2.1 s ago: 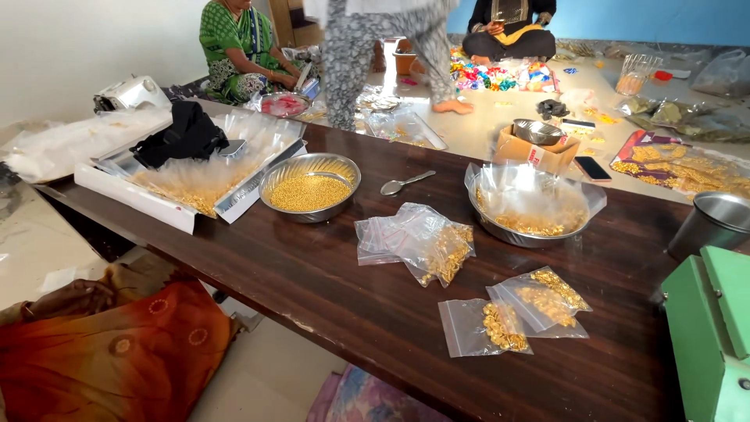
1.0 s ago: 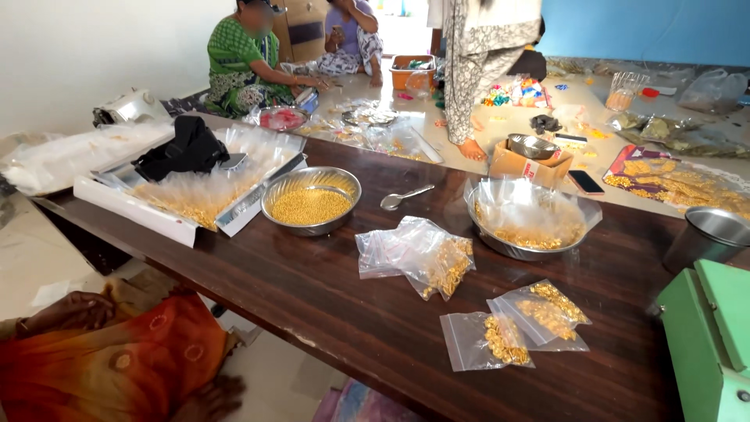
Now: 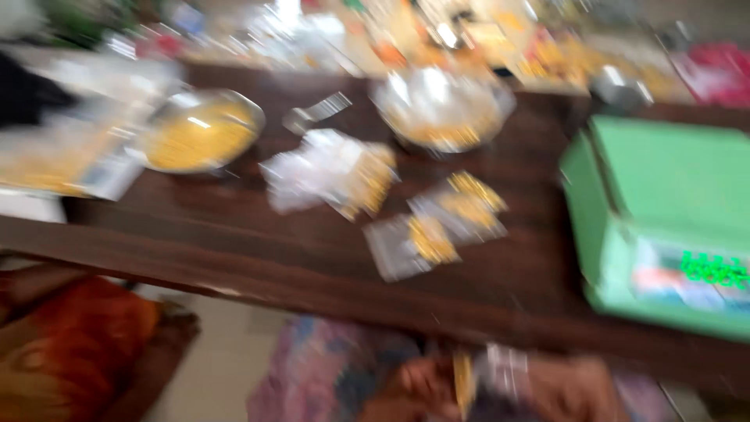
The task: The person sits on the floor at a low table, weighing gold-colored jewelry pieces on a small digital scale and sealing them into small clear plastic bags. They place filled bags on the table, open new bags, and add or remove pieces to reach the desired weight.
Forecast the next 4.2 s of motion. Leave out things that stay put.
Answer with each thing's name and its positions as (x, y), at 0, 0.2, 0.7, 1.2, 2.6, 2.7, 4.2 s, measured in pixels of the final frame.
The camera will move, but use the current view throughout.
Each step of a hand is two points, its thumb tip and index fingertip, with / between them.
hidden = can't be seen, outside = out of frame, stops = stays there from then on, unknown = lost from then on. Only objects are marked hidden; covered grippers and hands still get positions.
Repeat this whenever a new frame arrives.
small clear zip bag with gold pieces: (483, 377) (497, 394) (519, 406) (548, 380) outside outside outside
left hand: (435, 414)/(448, 361) outside/(498, 385) (496, 413)/outside (492, 393)/outside outside/(517, 403) outside/(496, 380) (459, 401)/(445, 363)
right hand: outside/(508, 401) (544, 409)/(530, 389) outside/(544, 411) (592, 371)/(549, 342) outside outside outside/(528, 417)

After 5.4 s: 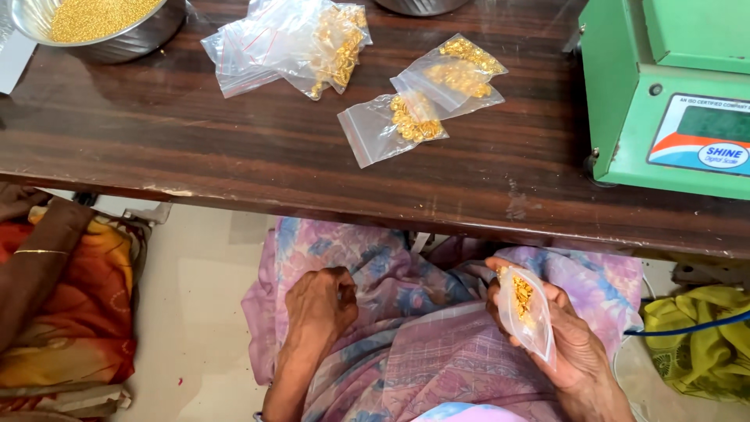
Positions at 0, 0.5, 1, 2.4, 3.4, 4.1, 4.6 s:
small clear zip bag with gold pieces: (525, 309) (524, 312) (520, 313) (535, 188) (536, 193) (532, 173) (533, 172)
small empty clear plastic bag: hidden hidden hidden (446, 163) hidden (470, 161) (474, 157)
left hand: (345, 293)/(348, 287) (336, 306)/(336, 303) (351, 321)/(367, 302) (454, 176)/(447, 141) (484, 199)/(494, 148) (461, 232)/(493, 148) (470, 227)/(498, 140)
right hand: (547, 298)/(495, 266) (548, 303)/(493, 268) (538, 303)/(490, 266) (555, 193)/(539, 180) (516, 183)/(527, 166) (516, 155)/(525, 142) (521, 161)/(526, 137)

